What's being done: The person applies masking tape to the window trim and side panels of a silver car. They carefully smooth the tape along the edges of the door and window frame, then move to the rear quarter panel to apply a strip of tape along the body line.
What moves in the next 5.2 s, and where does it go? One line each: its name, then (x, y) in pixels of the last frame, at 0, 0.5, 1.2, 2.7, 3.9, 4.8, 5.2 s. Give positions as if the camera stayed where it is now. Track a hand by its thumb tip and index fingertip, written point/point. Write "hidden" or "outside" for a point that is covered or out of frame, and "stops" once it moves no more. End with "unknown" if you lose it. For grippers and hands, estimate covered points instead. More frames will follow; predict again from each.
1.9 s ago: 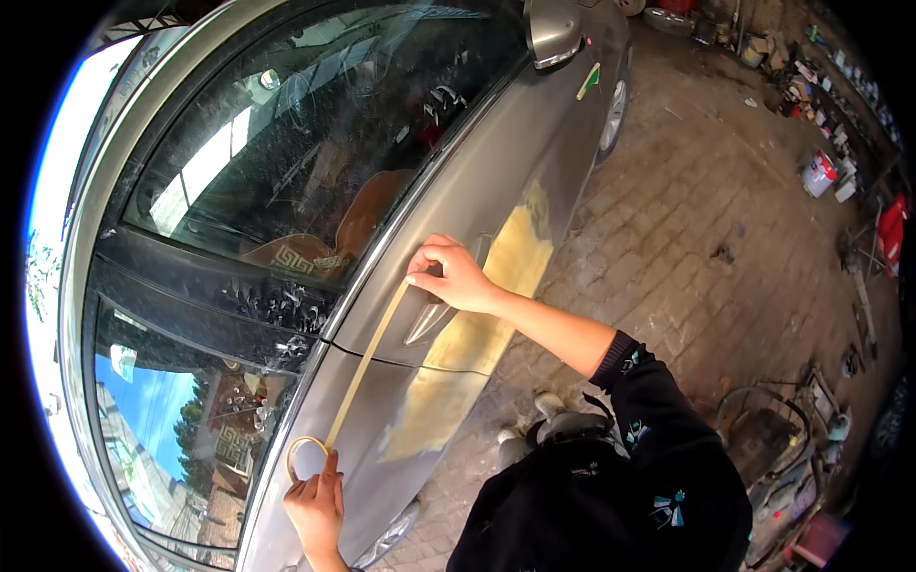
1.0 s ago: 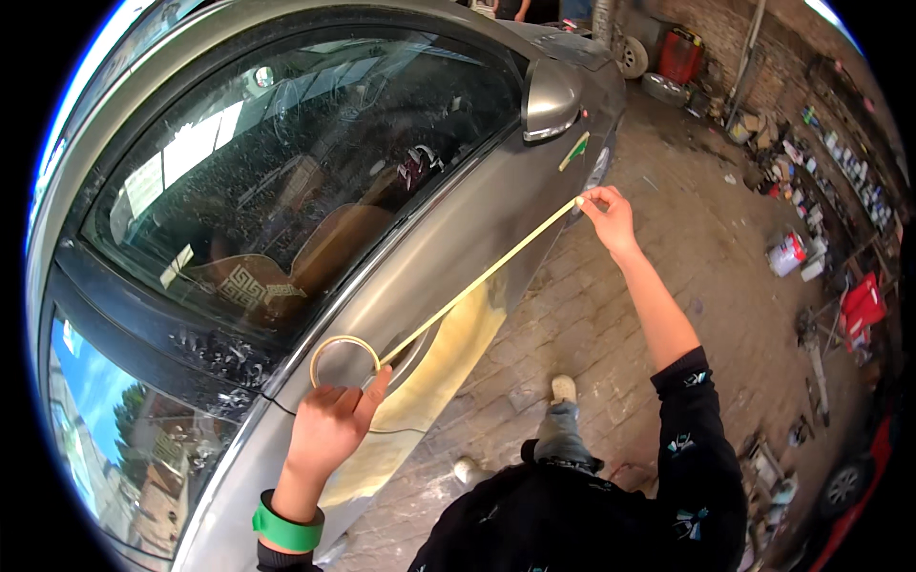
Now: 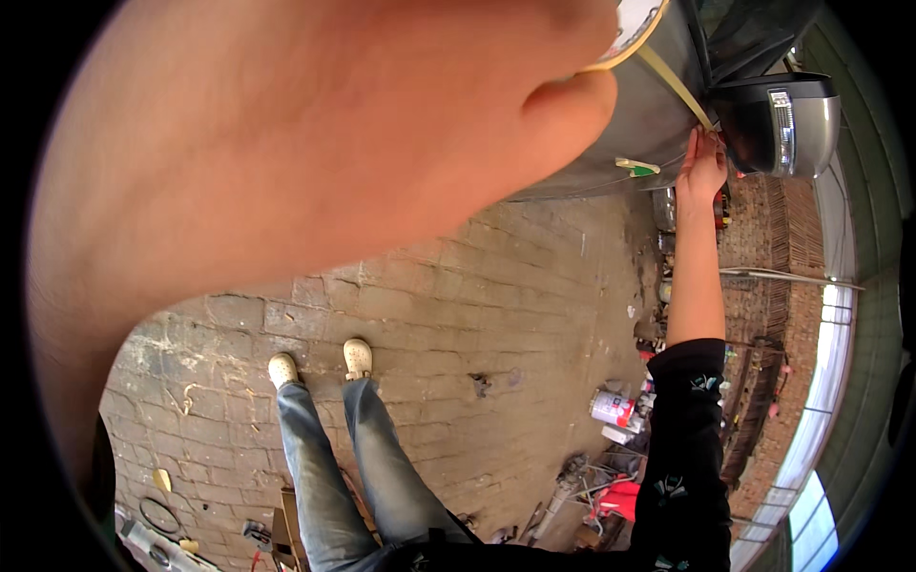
beige masking tape roll: (627, 26) (592, 110) (572, 105) hidden hidden hidden hidden
left hand: (467, 82)/(578, 70) (541, 110)/(609, 109) (533, 156)/(590, 158) outside outside outside outside
right hand: (709, 131)/(710, 128) (701, 135)/(698, 136) (681, 144)/(677, 144) (702, 113)/(702, 118) (704, 116)/(705, 120) (713, 127)/(714, 120) (693, 133)/(699, 123)

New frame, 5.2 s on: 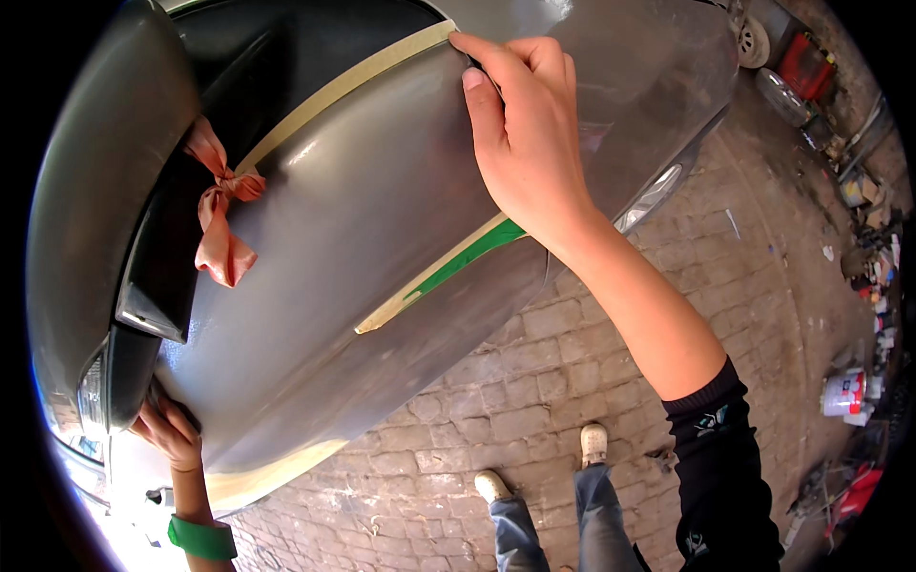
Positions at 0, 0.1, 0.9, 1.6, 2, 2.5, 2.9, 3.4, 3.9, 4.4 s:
left hand: (158, 402)/(132, 376) (158, 403)/(132, 377) (154, 406)/(121, 372) (153, 390)/(124, 349) (140, 370)/(127, 334) (131, 374)/(119, 337) (129, 376)/(117, 337) (135, 382)/(114, 348) stops
right hand: (474, 82)/(460, 54) (463, 86)/(455, 46) (365, 157)/(375, 63) (365, 174)/(357, 86) (379, 166)/(364, 80) (366, 176)/(356, 89) (358, 180)/(357, 93) (326, 106)/(364, 94) (269, 124)/(311, 116) (311, 155)/(315, 121)

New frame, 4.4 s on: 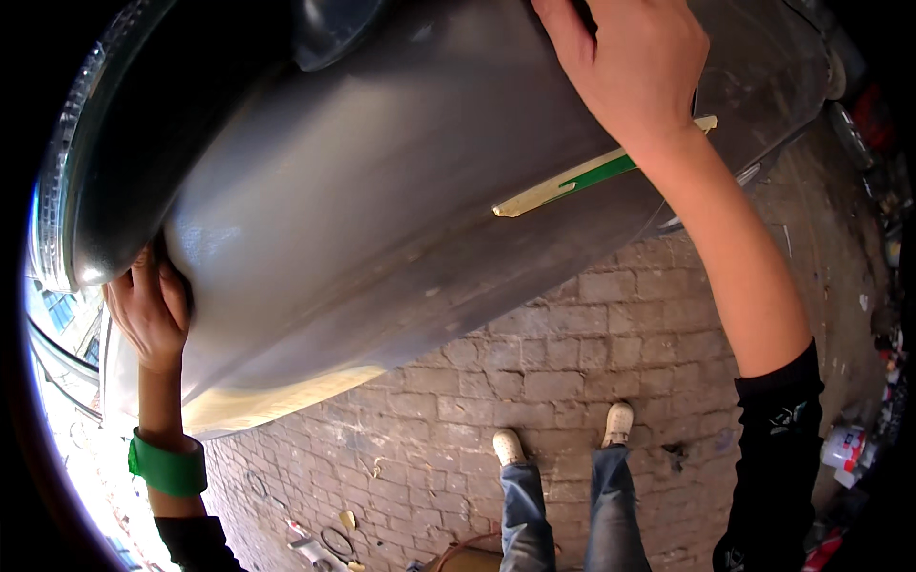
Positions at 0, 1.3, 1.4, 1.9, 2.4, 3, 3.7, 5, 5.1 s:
left hand: (151, 265)/(135, 219) (168, 226)/(144, 213) (156, 235)/(139, 217) (153, 195)/(132, 190) (125, 199)/(118, 192) (128, 205)/(119, 192) (129, 203)/(114, 188) (140, 202)/(128, 185) (140, 202)/(129, 186)
right hand: outside (293, 162)/(326, 29) (293, 162)/(325, 30) (285, 166)/(322, 30) (352, 86)/(413, 2) (363, 72)/outside (384, 67)/outside (374, 66)/outside (374, 66)/outside

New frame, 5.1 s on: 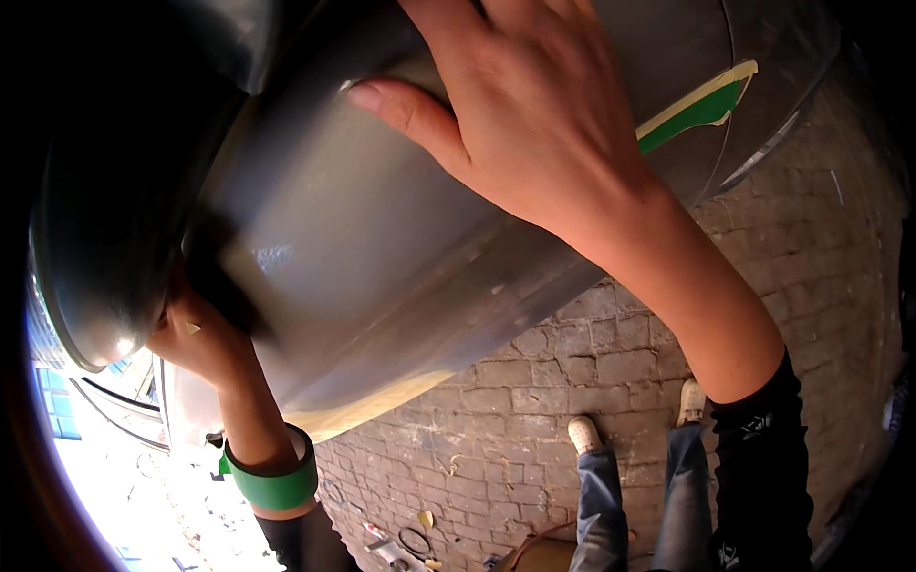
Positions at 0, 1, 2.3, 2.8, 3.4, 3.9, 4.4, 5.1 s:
left hand: (168, 254)/(154, 240) (156, 250)/(130, 234) (164, 255)/(153, 245) (168, 258)/(154, 249) (174, 261)/(156, 255) (174, 259)/(161, 253) (173, 257)/(154, 248) (173, 247)/(157, 238)
right hand: (372, 68)/outside (364, 83)/outside (472, 12)/outside outside outside outside outside (392, 68)/outside

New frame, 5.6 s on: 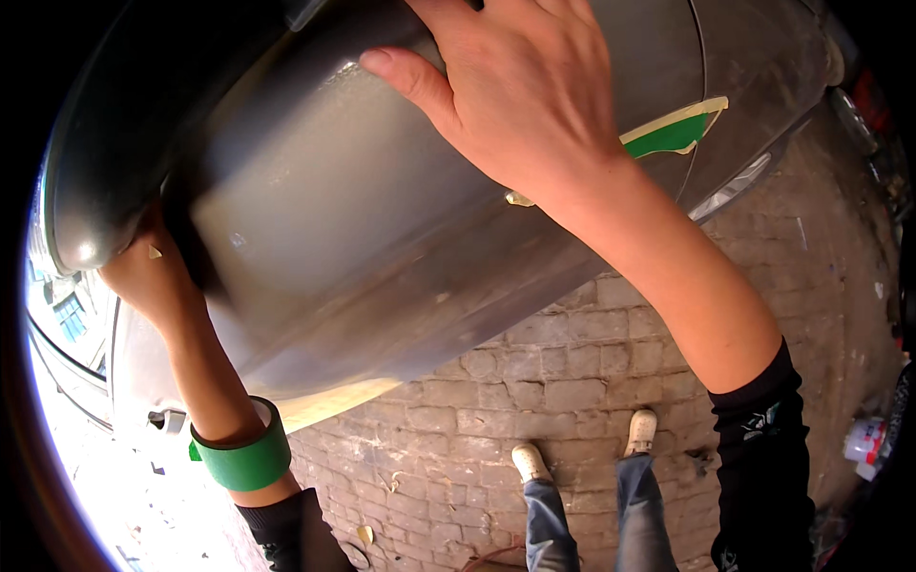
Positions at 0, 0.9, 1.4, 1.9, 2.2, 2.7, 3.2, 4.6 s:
right hand: (378, 56)/outside (373, 56)/outside (367, 60)/outside (358, 61)/outside (356, 61)/outside (355, 67)/outside (364, 54)/outside (345, 55)/outside

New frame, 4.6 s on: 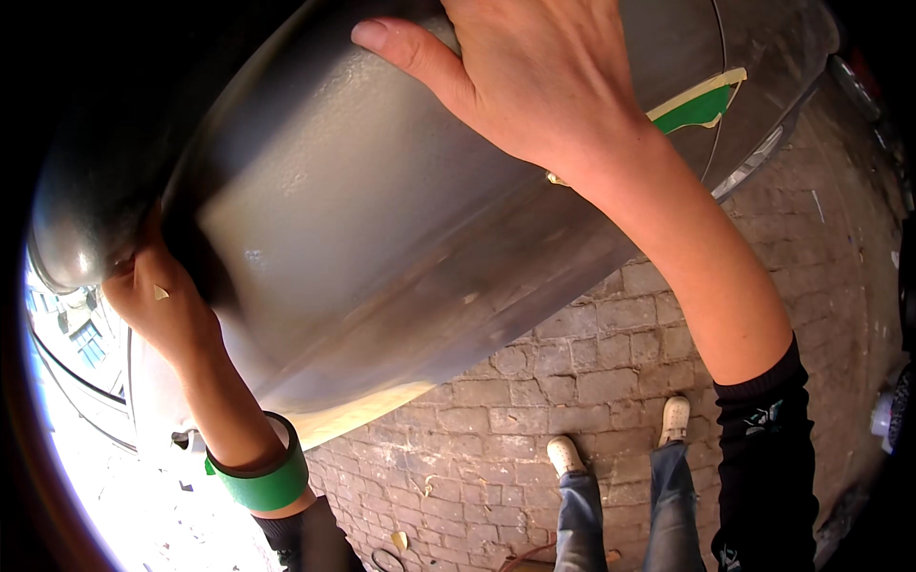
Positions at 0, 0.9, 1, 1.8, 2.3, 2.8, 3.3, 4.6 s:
left hand: (149, 213)/(142, 188) (147, 202)/(133, 182) (148, 202)/(134, 181) (153, 195)/(142, 181) (153, 194)/(137, 181) (152, 187)/(130, 178) (156, 186)/(140, 176) (161, 182)/(141, 172)
right hand: (364, 34)/outside (382, 29)/outside (383, 28)/outside (390, 20)/outside (381, 24)/outside (386, 19)/outside (401, 11)/outside (381, 21)/outside

